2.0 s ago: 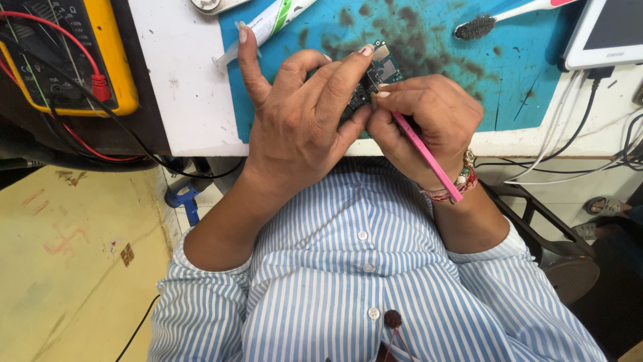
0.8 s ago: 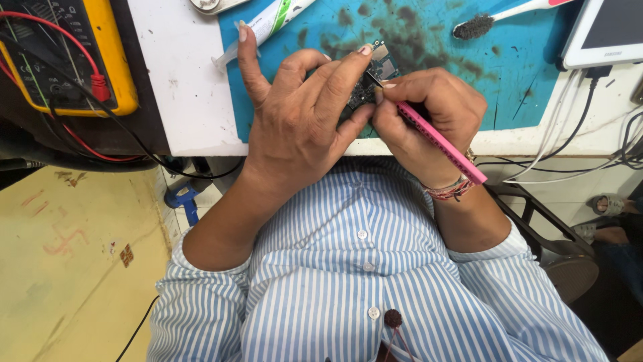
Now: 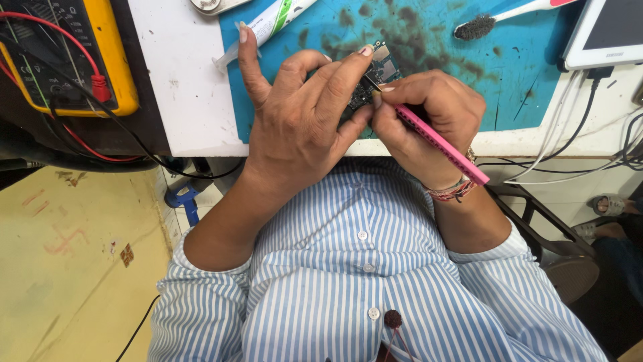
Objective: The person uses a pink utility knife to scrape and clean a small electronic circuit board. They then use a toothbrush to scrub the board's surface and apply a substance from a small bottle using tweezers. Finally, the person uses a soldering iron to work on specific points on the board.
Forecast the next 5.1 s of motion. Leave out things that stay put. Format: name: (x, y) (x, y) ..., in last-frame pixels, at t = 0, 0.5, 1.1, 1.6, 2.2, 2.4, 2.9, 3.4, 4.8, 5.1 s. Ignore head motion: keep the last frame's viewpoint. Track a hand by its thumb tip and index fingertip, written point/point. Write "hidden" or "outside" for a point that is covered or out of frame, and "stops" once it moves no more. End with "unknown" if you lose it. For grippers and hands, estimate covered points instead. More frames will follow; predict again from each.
pink utility knife: (434, 139) (438, 135) (441, 133) (436, 141) (492, 129) (453, 130) (472, 147) (443, 149) (438, 154) (431, 153)
small green circuit board: (371, 76) (371, 77) (372, 76) (371, 79) (369, 76) (375, 79) (377, 88) (380, 86) (382, 84) (382, 81)
left hand: (362, 110)/(359, 53) (363, 110)/(358, 51) (365, 111)/(360, 54) (368, 112)/(362, 58) (373, 124)/(341, 100) (371, 116)/(343, 89) (379, 126)/(358, 61) (374, 128)/(364, 65) (373, 122)/(361, 69) (368, 122)/(358, 68)
right hand: (381, 97)/(394, 94) (385, 89)/(399, 89) (388, 89)/(401, 90) (379, 101)/(393, 97) (434, 85)/(446, 82) (425, 78)/(440, 77) (420, 93)/(431, 89) (388, 108)/(401, 106) (389, 109)/(402, 109) (384, 107)/(397, 106)

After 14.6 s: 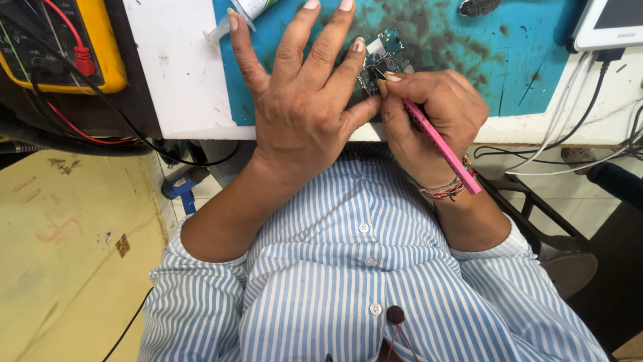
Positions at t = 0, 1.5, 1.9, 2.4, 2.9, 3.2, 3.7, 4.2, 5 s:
pink utility knife: (434, 136) (441, 132) (440, 132) (438, 134) (442, 138) (442, 139) (431, 139) (456, 132) outside
left hand: (370, 108)/(352, 55) (371, 103)/(354, 51) (370, 103)/(355, 51) (370, 101)/(354, 51) (374, 99)/(354, 50) (374, 100)/(354, 51) (369, 101)/(352, 53) (377, 101)/(354, 45) (367, 88)/(350, 86)
right hand: (383, 86)/(395, 87) (386, 81)/(398, 81) (387, 83)/(397, 83) (386, 88)/(396, 84) (391, 93)/(401, 89) (390, 91)/(400, 90) (385, 91)/(393, 89) (396, 78)/(408, 78) outside

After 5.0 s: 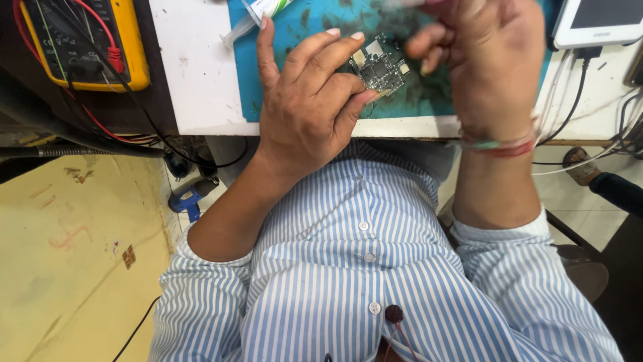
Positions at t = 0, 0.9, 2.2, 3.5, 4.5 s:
pink utility knife: (438, 6) hidden hidden hidden outside
small green circuit board: (379, 67) (383, 69) (379, 67) (386, 60) (389, 58)
white and red toothbrush: hidden (469, 45) (442, 106) (440, 110) (503, 94)
left hand: (371, 94)/(355, 92) (374, 106)/(353, 48) (370, 109)/(352, 51) (378, 109)/(361, 46) (395, 67)/(378, 11)
right hand: (474, 1)/outside (483, 68)/(475, 37) (393, 94)/(397, 81) (398, 91)/(382, 70) (458, 78)/(450, 62)

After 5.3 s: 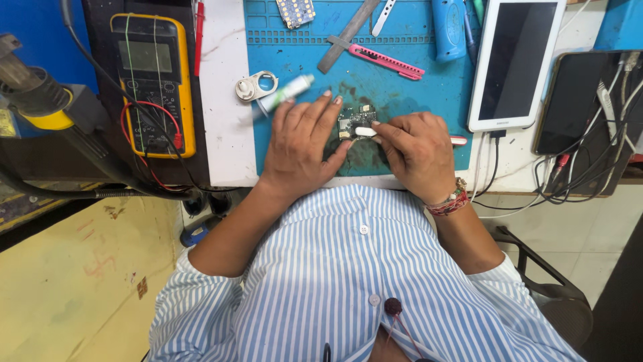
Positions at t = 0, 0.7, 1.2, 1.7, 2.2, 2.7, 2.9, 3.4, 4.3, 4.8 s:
small green circuit board: (357, 123) (353, 119) (354, 118) (352, 115) (349, 119) (347, 111) (349, 117) (348, 116) (348, 113) (346, 110)
white and red toothbrush: (412, 136) (407, 127) (421, 123) (395, 126) (418, 124) (387, 127) (406, 125) (404, 126) (395, 127) (390, 128)
syringe with green and white label: (282, 97) (241, 19) (241, 19) (241, 19) (241, 19) hidden hidden hidden hidden hidden
right hand: (380, 139)/(376, 125) (363, 134)/(364, 125) (375, 128)/(375, 120) (357, 137)/(350, 130) (372, 131)/(373, 122) (344, 132)/(343, 124) (358, 130)/(360, 122) (358, 132)/(356, 125) (354, 129)/(353, 120) (349, 131)/(347, 123)

